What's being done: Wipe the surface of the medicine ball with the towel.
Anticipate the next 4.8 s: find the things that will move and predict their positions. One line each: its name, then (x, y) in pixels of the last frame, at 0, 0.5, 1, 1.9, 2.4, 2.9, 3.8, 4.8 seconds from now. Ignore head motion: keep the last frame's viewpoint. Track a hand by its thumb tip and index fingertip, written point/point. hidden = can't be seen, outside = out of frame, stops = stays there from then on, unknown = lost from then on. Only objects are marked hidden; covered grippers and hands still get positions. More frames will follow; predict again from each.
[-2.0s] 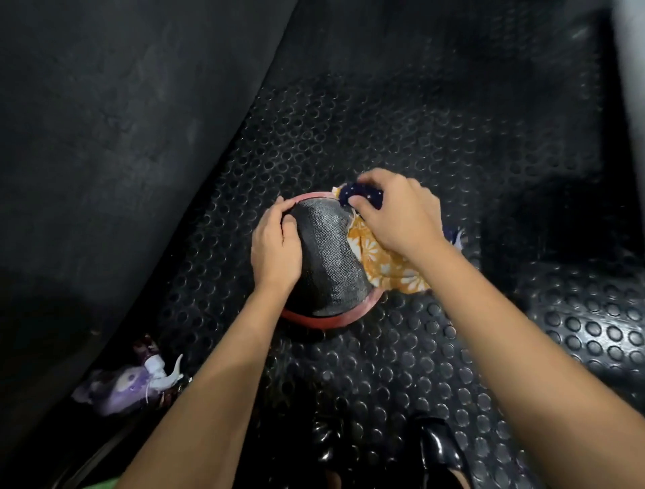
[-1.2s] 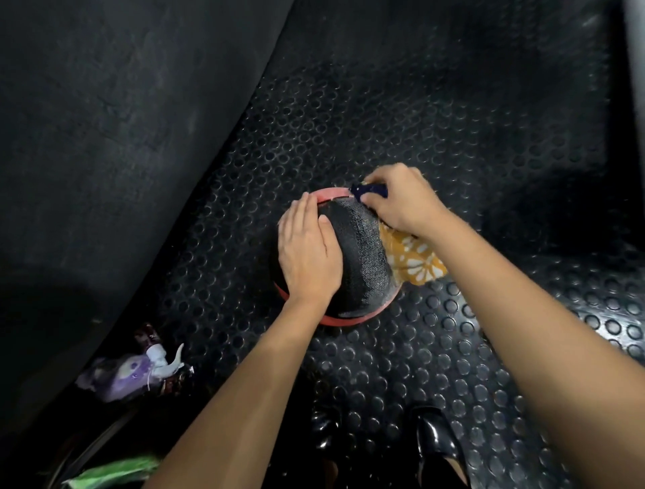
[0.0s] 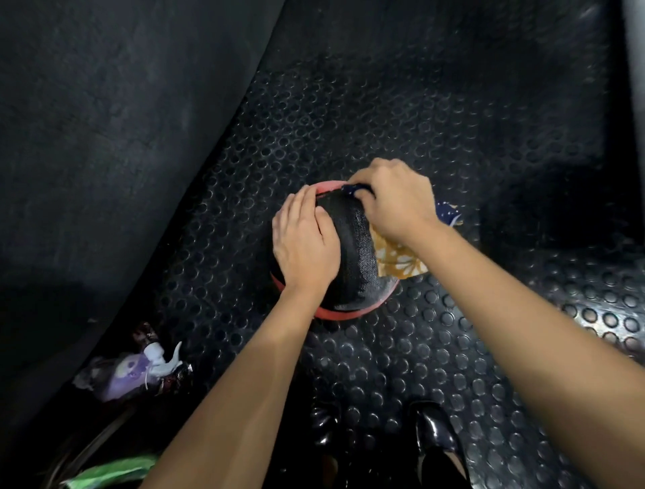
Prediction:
red and black medicine ball: (335, 250) (332, 251) (327, 248) (320, 246) (330, 232) (330, 232) (323, 235) (321, 232)
multicolored patterned towel: (401, 232) (410, 244) (397, 249) (387, 257) (401, 229) (395, 235) (398, 248) (394, 244)
left hand: (315, 208)/(307, 184) (307, 212)/(300, 188) (302, 201)/(291, 185) (278, 202)/(269, 186) (319, 189)/(313, 164) (316, 191)/(312, 167) (302, 199)/(300, 172) (292, 197)/(287, 171)
right hand: (356, 184)/(344, 176) (372, 191)/(361, 181) (340, 221)/(326, 208) (334, 235)/(322, 219) (354, 179)/(344, 164) (350, 179)/(340, 169) (352, 208)/(342, 195) (342, 208)/(329, 195)

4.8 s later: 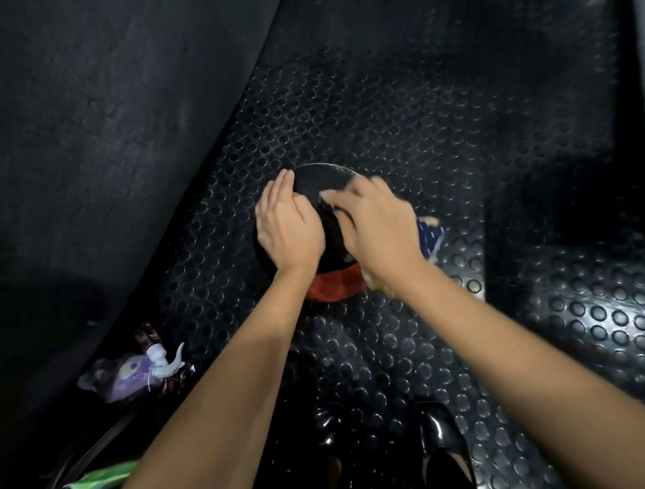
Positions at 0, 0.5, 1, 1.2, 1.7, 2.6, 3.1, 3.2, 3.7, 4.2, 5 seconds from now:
red and black medicine ball: (321, 232) (324, 229) (321, 229) (319, 228) (317, 225) (310, 222) (306, 222) (307, 223) (311, 226) (302, 231) (299, 236)
multicolored patterned towel: (395, 243) (392, 247) (389, 270) (385, 251) (381, 260) (373, 266) (377, 251) (373, 243) (383, 243) (374, 272) (365, 283)
left hand: (290, 196)/(285, 170) (319, 191)/(317, 167) (312, 188)/(303, 167) (307, 184)/(294, 167) (305, 189)/(300, 165) (287, 187)/(280, 164) (293, 188)/(283, 165) (293, 188)/(282, 166) (306, 196)/(298, 171) (281, 188)/(267, 169) (278, 202)/(266, 180)
right hand: (341, 207)/(328, 194) (365, 184)/(356, 172) (353, 223)/(344, 207) (370, 190)/(365, 176) (359, 209)/(350, 192) (337, 236)/(326, 217) (342, 203)/(334, 190) (346, 184)/(338, 171) (366, 183)/(358, 170) (326, 234)/(325, 221) (328, 232)/(327, 221)

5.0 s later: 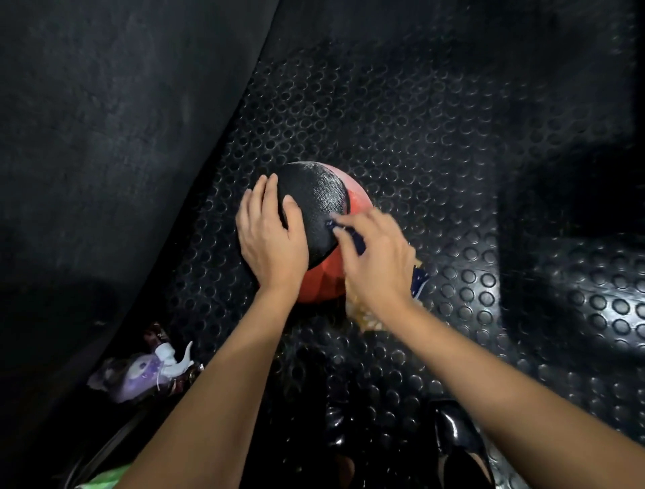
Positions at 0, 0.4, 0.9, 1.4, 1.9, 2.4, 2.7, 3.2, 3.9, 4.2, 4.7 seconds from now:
red and black medicine ball: (307, 232) (307, 235) (308, 235) (310, 234) (317, 233) (311, 237) (312, 237) (318, 235) (324, 234) stops
multicolored patterned towel: (377, 279) (382, 262) (394, 257) (386, 249) (374, 259) (378, 247) (374, 247) (373, 267) (384, 268) (394, 247) (385, 271)
left hand: (285, 196)/(272, 174) (288, 204)/(274, 180) (287, 203)/(273, 178) (298, 202)/(285, 177) (316, 197)/(304, 181) (300, 207)/(290, 188) (310, 202)/(295, 185) (317, 194)/(304, 174) (322, 192)/(312, 172) (328, 203)/(319, 180) (329, 204)/(323, 180)
right hand: (337, 226)/(336, 215) (344, 206)/(343, 197) (389, 181)/(393, 179) (343, 214)/(372, 188) (342, 220)/(353, 226) (358, 189)/(367, 192) (359, 211)/(356, 191) (362, 248)/(348, 231) (379, 245)/(360, 230) (395, 214)/(379, 195) (388, 245)/(372, 221)

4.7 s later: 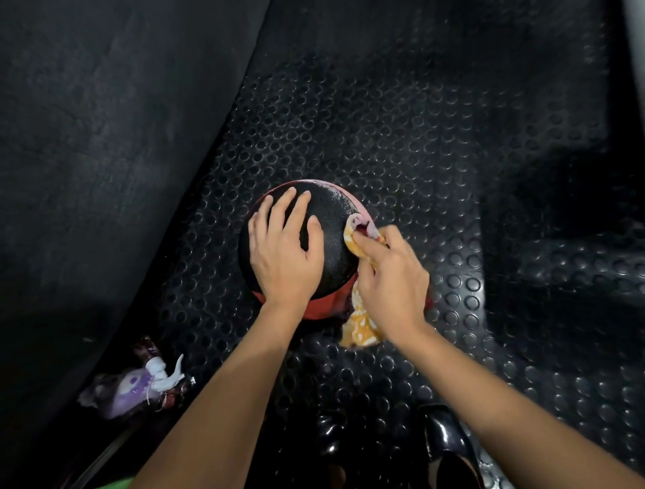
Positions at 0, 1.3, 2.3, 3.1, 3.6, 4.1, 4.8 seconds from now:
red and black medicine ball: (308, 249) (311, 252) (293, 256) (304, 255) (305, 257) (306, 259) (311, 259)
multicolored patterned towel: (366, 280) (375, 259) (358, 256) (367, 276) (366, 270) (377, 270) (378, 241)
left hand: (309, 216)/(303, 193) (317, 223)/(313, 200) (286, 218)/(273, 196) (308, 221)/(299, 196) (313, 225)/(305, 199) (312, 228)/(305, 201) (318, 230)/(313, 203)
right hand: (368, 255)/(352, 232) (373, 223)/(355, 202) (346, 225)/(327, 212) (364, 249)/(344, 226) (368, 240)/(344, 218) (372, 232)/(349, 212) (358, 199)/(331, 186)

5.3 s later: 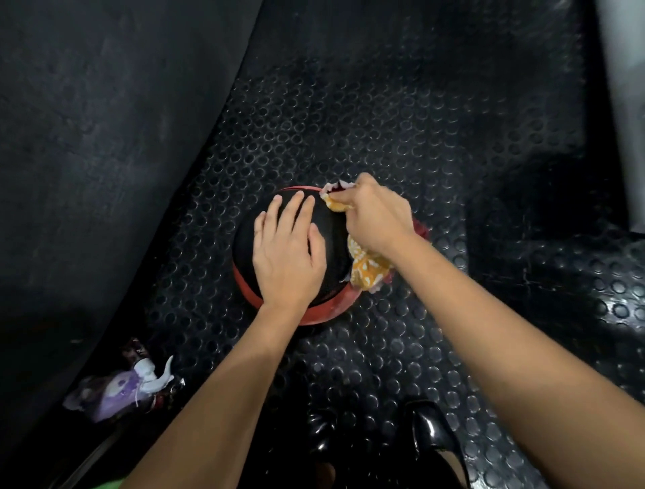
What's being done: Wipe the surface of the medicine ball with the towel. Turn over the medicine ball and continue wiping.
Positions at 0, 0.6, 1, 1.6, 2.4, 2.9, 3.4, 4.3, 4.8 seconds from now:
red and black medicine ball: (301, 255) (300, 236) (302, 242) (304, 239) (300, 231) (305, 228) (303, 228) (338, 238) (342, 247)
multicolored patterned towel: (369, 242) (366, 238) (370, 237) (370, 240) (357, 261) (366, 241) (356, 250) (412, 242) (410, 256)
left hand: (309, 223)/(306, 200) (303, 195)/(296, 172) (307, 209)/(304, 186) (307, 200)/(303, 178) (288, 186)/(283, 167) (315, 187)/(303, 167) (308, 191)/(298, 170) (299, 189)/(282, 213) (270, 192)/(301, 212)
right hand: (350, 200)/(326, 186) (361, 201)/(343, 184) (353, 204)/(326, 184) (374, 207)/(351, 185) (351, 236)/(325, 208) (367, 213)/(343, 186) (360, 218)/(334, 191) (394, 199)/(392, 209) (396, 204)/(376, 221)

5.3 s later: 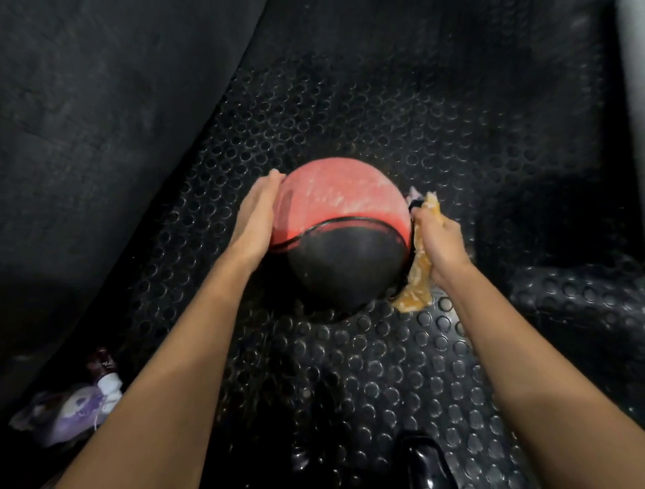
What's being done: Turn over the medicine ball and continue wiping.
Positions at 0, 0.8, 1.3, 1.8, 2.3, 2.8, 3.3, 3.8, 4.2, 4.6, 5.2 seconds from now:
red and black medicine ball: (340, 234) (331, 264) (328, 259) (331, 260) (324, 270) (327, 257) stops
multicolored patterned towel: (419, 257) (413, 268) (391, 275) (399, 261) (396, 269) (400, 240) (396, 253) (386, 248) (396, 232) (405, 271) (408, 242)
left hand: (278, 166)/(297, 175) (299, 222)/(304, 194) (320, 192)/(326, 179) (309, 200)/(308, 180) (291, 225)/(294, 199) (301, 202)/(299, 185) (309, 200)/(318, 179) (309, 203)/(310, 182) (313, 202)/(310, 180) (320, 203)/(317, 183) (302, 208)/(297, 186)
right hand: (413, 209)/(404, 220) (370, 192)/(381, 201) (361, 225)/(355, 207) (367, 197)/(356, 189) (366, 213)/(346, 197) (358, 184)/(336, 173) (349, 184)/(346, 179) (348, 221)/(362, 222) (368, 240)/(358, 212) (366, 261)/(352, 239) (353, 222)/(339, 201)

